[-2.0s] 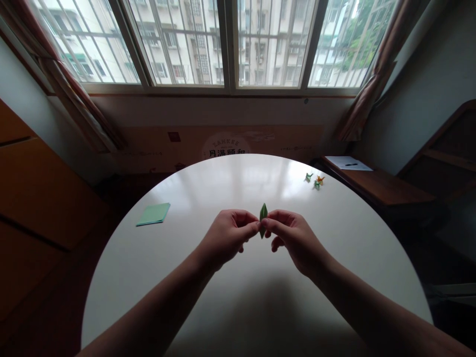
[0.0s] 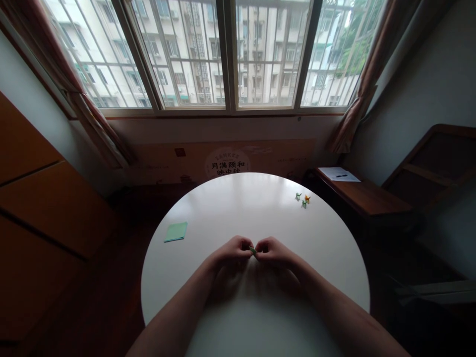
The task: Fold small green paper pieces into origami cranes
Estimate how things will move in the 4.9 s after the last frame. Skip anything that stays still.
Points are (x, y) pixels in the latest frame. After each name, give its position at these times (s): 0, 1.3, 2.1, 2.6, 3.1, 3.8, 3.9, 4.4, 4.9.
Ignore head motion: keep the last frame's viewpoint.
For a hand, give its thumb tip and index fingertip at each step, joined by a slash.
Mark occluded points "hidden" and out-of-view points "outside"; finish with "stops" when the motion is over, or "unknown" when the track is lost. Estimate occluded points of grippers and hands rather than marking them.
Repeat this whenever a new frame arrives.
green folded origami paper: (253, 251) (257, 236) (260, 236) (261, 237) (263, 240) (261, 238) (261, 238) (261, 235) (258, 233)
left hand: (253, 257)/(255, 257) (258, 240)/(255, 246) (252, 240)/(257, 240) (255, 240)/(258, 241) (256, 240)/(259, 242) (255, 241)/(257, 237) stops
right hand: (258, 258)/(258, 261) (256, 238)/(255, 241) (256, 243)/(254, 242) (259, 242)/(255, 245) (258, 244)/(256, 246) (259, 243)/(254, 244) (259, 242)/(255, 245) (260, 242)/(256, 245) (259, 239)/(255, 241)

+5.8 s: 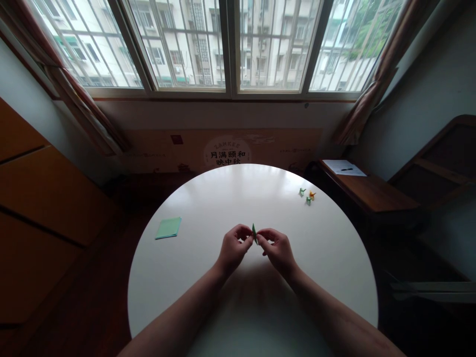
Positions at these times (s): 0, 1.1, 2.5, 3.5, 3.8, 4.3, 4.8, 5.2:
left hand: (253, 238)/(253, 236) (254, 237)/(250, 236) (255, 236)/(251, 233) (257, 241)/(255, 245) (257, 241)/(253, 246) (256, 241)/(255, 241) stops

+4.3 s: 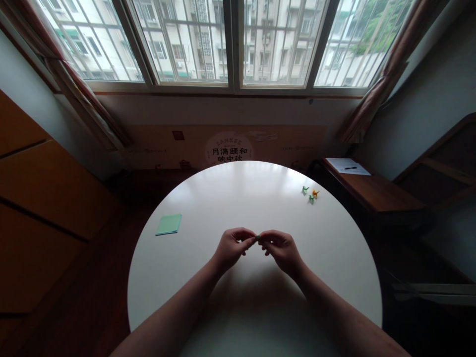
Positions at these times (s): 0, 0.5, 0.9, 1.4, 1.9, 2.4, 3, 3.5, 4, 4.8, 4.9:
green folded origami paper: (257, 238) (258, 240) (259, 236) (258, 239) (257, 240) (256, 244) (257, 246) (258, 250) (259, 249) (256, 247) (255, 241)
right hand: (259, 242)/(257, 240) (261, 241)/(258, 238) (261, 237)/(264, 234) (258, 238)/(256, 241) (258, 240)/(255, 243) (256, 243)/(253, 247) (255, 244)/(254, 249) (256, 248)/(257, 255) (256, 246)/(258, 253) (255, 247)/(253, 248) (257, 242)/(254, 245)

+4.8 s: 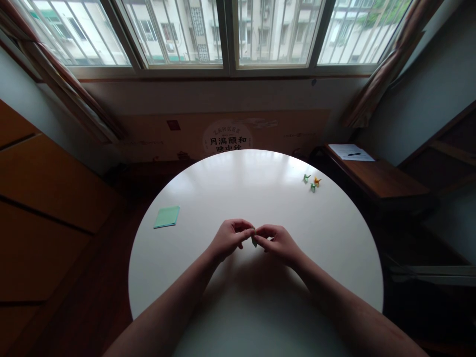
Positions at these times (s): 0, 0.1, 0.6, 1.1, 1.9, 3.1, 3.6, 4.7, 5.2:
green folded origami paper: (254, 238) (253, 232) (255, 237) (259, 229) (256, 234) (257, 228) stops
right hand: (253, 237)/(251, 239) (255, 233)/(252, 235) (254, 235)/(259, 235) (260, 232)/(261, 230) (259, 233)/(254, 229) (258, 231)/(257, 227) (259, 230)/(259, 227) (258, 231)/(255, 229) (257, 229)/(261, 225)

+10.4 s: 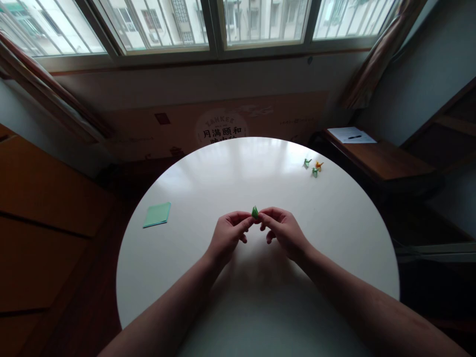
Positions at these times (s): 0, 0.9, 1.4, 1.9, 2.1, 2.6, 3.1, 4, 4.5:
left hand: (257, 218)/(257, 218) (259, 229)/(258, 226) (257, 223)/(256, 220) stops
right hand: (259, 215)/(256, 218) (261, 224)/(259, 224) (260, 223)/(255, 222) (255, 230)/(256, 225) (257, 227)/(256, 225) (255, 228)/(255, 223) (254, 227)/(252, 224) (254, 228)/(253, 228) (254, 227)/(254, 228)

